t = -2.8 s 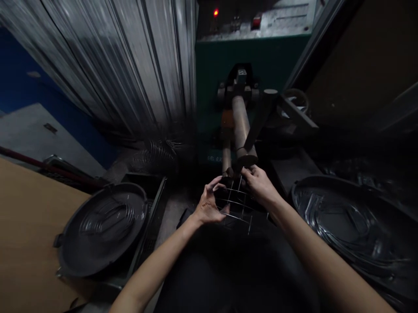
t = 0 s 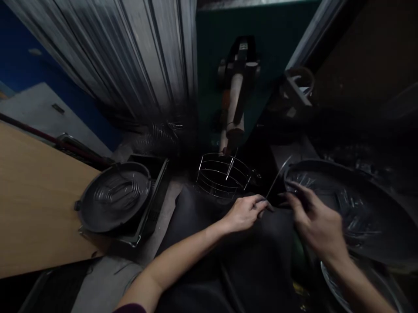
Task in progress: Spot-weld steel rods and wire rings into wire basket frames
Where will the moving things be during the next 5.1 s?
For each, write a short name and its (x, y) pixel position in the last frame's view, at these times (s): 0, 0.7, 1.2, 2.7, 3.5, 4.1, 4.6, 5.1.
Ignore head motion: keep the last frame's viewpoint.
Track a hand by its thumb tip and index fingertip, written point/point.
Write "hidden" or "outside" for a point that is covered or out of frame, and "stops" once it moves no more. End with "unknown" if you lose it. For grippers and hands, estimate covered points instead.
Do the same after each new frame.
round wire basket frame: (223, 178) (228, 175) (224, 175) (236, 257) (227, 226) stops
curved steel rod: (278, 176) (236, 152) (232, 157) (247, 166) (243, 179) (247, 184) (261, 193) (248, 184)
left hand: (271, 203)/(274, 212) (218, 167)/(210, 144) (212, 166)/(205, 147) (222, 184)/(224, 158) (248, 185)/(252, 196) (238, 173)/(239, 161) (237, 174)/(244, 172) (214, 229)/(225, 208)
right hand: (285, 195)/(279, 185) (234, 138)/(238, 141) (229, 138)/(233, 142) (278, 190)/(268, 183) (243, 169)/(244, 159) (240, 222)/(237, 227) (252, 226)/(240, 222) (233, 211)/(232, 214)

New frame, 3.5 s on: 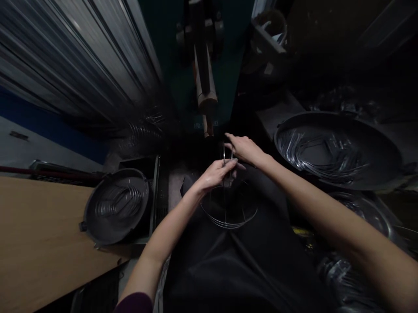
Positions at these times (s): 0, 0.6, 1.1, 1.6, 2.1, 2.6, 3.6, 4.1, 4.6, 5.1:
round wire basket frame: (229, 204) (225, 200) (225, 202) (226, 201) (222, 187) (214, 159) (215, 149) (213, 152) (210, 153) (211, 157)
curved steel rod: (231, 156) (237, 159) (251, 165) (237, 159) (223, 142) (215, 135) (216, 131) (217, 129) hidden hidden
left hand: (236, 161)/(243, 170) (226, 151)/(225, 139) (226, 153)/(232, 149) (216, 212)/(221, 189) (216, 194)/(214, 173) (212, 161)/(200, 144) (208, 151)/(195, 130) (203, 152)/(193, 140) (199, 151)/(191, 141) (200, 165)/(194, 138)
right hand: (230, 146)/(229, 136) (237, 198)/(236, 204) (249, 199)/(239, 197) (228, 190)/(229, 192) (213, 164)/(219, 164) (209, 123)/(219, 127) (213, 114)/(221, 118) (208, 115)/(219, 118) (207, 119)/(213, 117) unknown

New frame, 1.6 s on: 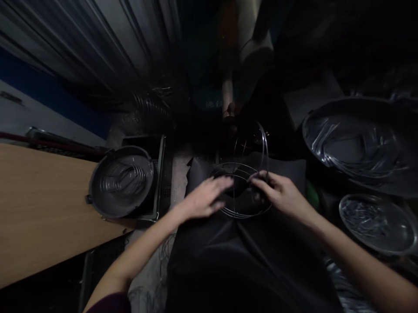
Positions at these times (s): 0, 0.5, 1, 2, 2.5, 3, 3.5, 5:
round wire basket frame: (240, 190) (239, 174) (235, 139) (236, 128) (234, 131) (228, 132) (229, 137) (245, 269)
curved steel rod: (266, 143) (256, 119) (243, 109) (245, 104) (246, 102) hidden hidden (254, 173)
left hand: (228, 199)/(238, 176) (231, 181)/(232, 158) (232, 144)/(223, 119) (228, 131)/(217, 100) (221, 131)/(212, 115) (216, 130)/(209, 116) (216, 147)/(213, 113) (234, 175)/(235, 170)
right hand: (250, 179)/(248, 181) (237, 147)/(243, 147) (242, 90)/(249, 99) (244, 80)/(252, 87) (240, 80)/(250, 87) (235, 87)/(241, 86) unknown

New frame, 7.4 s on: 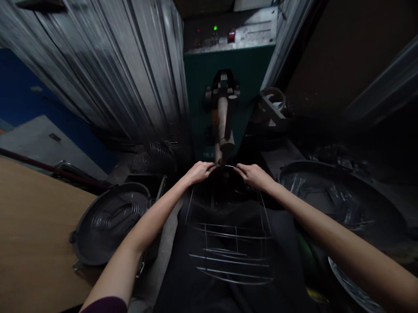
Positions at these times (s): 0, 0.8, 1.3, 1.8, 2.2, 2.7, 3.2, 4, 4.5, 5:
round wire basket frame: (232, 256) (229, 254) (232, 232) (220, 205) (217, 197) (203, 187) (198, 185) (197, 187) (196, 183) (200, 195)
curved steel rod: (228, 166) (227, 171) (250, 162) (250, 180) (244, 183) (231, 179) (225, 177) (217, 179) (216, 174) hidden
small steel wire piece: hidden hidden hidden (362, 273) (375, 280) (241, 182) (229, 174) (224, 172) hidden hidden
left hand: (217, 168)/(217, 170) (211, 171)/(212, 174) (197, 220)/(209, 224) (197, 191)/(201, 199) (201, 183)/(204, 183) (191, 181)/(195, 181) (185, 179)/(190, 179) (182, 173)/(189, 174) (181, 169)/(186, 171) (203, 203)/(206, 204)
right hand: (234, 170)/(238, 174) (247, 182)/(246, 188) (292, 191)/(280, 191) (361, 270)/(359, 268) (384, 274)/(388, 274) (240, 182)/(241, 184) (229, 174)/(231, 175) (224, 170)/(228, 170) (233, 178)/(236, 179) (212, 183)/(214, 182)

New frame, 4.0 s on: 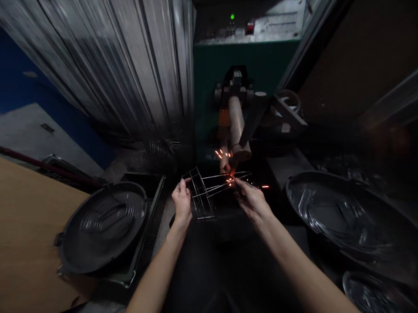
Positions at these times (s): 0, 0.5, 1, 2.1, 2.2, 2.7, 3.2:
round wire basket frame: (200, 195) (199, 190) (204, 205) (205, 208) (208, 210) (201, 201) (198, 194)
curved steel rod: (223, 187) (223, 181) hidden (235, 193) (239, 197) (234, 190) (233, 186)
small steel wire piece: hidden hidden hidden (364, 306) (365, 307) (338, 255) (241, 182)
left hand: (184, 178)/(191, 179) (182, 174)/(187, 175) (206, 214)/(209, 215) (186, 202)/(195, 207) (189, 200)/(194, 205) (187, 193)/(192, 195) (181, 188)/(187, 192)
right hand: (233, 177)/(237, 178) (243, 188)/(246, 188) (219, 192)/(221, 192) (359, 287)/(384, 311) (353, 291)/(373, 310) (340, 255)/(338, 252) (241, 182)/(239, 183)

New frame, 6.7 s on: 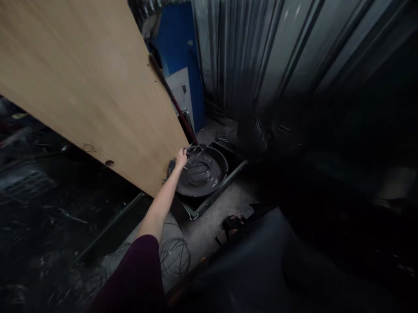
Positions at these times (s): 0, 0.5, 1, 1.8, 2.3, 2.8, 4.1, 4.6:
round wire basket frame: (196, 156) (333, 242) (361, 302) outside outside outside outside outside
left hand: (187, 151)/(189, 154) (291, 193)/(281, 204) (334, 290)/(341, 254) unknown

